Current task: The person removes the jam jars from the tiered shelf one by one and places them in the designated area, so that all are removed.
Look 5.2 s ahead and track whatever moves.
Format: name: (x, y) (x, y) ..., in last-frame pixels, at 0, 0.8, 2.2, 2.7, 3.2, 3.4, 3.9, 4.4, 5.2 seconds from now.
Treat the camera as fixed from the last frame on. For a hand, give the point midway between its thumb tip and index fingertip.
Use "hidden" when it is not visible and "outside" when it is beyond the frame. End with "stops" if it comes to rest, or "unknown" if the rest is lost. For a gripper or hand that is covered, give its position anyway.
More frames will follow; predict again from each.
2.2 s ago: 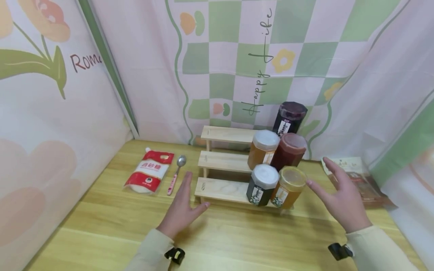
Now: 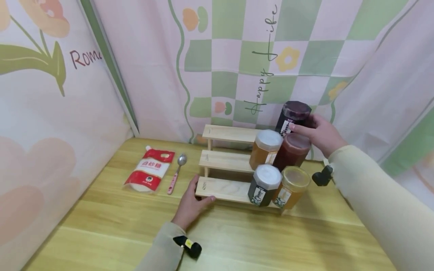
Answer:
dark purple jam jar: (293, 118) (293, 118) (309, 120) (319, 125) (328, 135) (331, 141) (336, 154) (333, 158) (330, 169)
right hand: (304, 119) (299, 122) (313, 123) (322, 127) (330, 135) (334, 141) (340, 157) (341, 160) (343, 169)

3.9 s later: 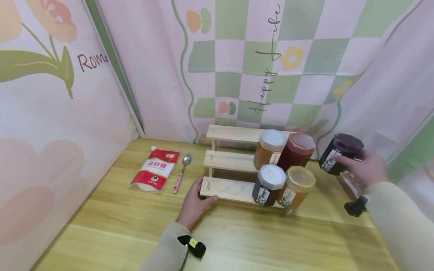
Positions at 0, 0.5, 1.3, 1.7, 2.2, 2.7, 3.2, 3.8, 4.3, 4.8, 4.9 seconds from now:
dark purple jam jar: (340, 154) (339, 158) (335, 169) (336, 169) (336, 169) (342, 164) stops
right hand: (346, 157) (347, 160) (349, 169) (346, 171) (357, 172) (361, 171) (358, 165) (330, 157) (315, 151) (305, 154) (305, 153)

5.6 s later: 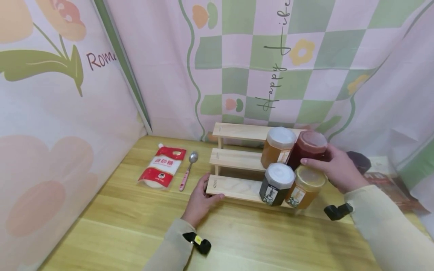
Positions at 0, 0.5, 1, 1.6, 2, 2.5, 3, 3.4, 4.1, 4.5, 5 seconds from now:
red jam jar: (308, 149) (316, 152) (332, 154) (337, 164) (340, 169) (344, 176) (350, 184) (355, 189) (360, 190) stops
right hand: (315, 151) (324, 151) (339, 151) (345, 160) (348, 167) (352, 172) (361, 180) (369, 188) stops

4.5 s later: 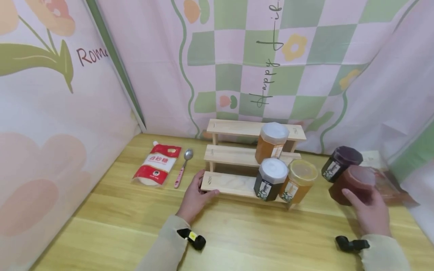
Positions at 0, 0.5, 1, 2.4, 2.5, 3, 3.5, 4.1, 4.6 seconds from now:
red jam jar: (352, 184) (353, 184) (353, 183) (359, 180) stops
right hand: (360, 185) (361, 183) (361, 183) (371, 190) (368, 188) (344, 184) (317, 185) (304, 186) (305, 187)

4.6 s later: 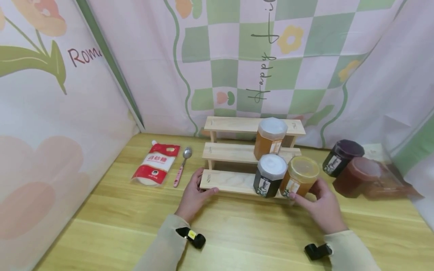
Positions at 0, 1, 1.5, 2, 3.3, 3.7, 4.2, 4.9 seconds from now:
yellow jam jar with yellow lid: (299, 178) (323, 184) (333, 186) (347, 191) (373, 202) (377, 202) stops
right hand: (305, 183) (324, 189) (337, 189) (350, 196) (372, 204) (375, 206) (377, 205) (386, 192)

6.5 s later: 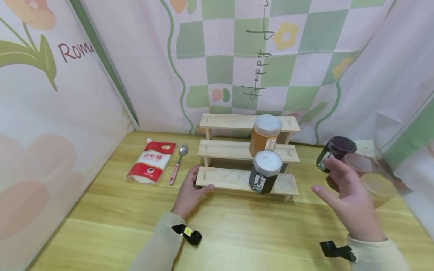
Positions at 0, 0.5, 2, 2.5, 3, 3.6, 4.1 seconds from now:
dark jam jar with white lid: (265, 172) (265, 172) (265, 173) (267, 175) (273, 178) (282, 180) (292, 179)
right hand: (330, 173) (302, 179) (271, 172) (273, 174) (279, 178) (290, 180) (298, 179)

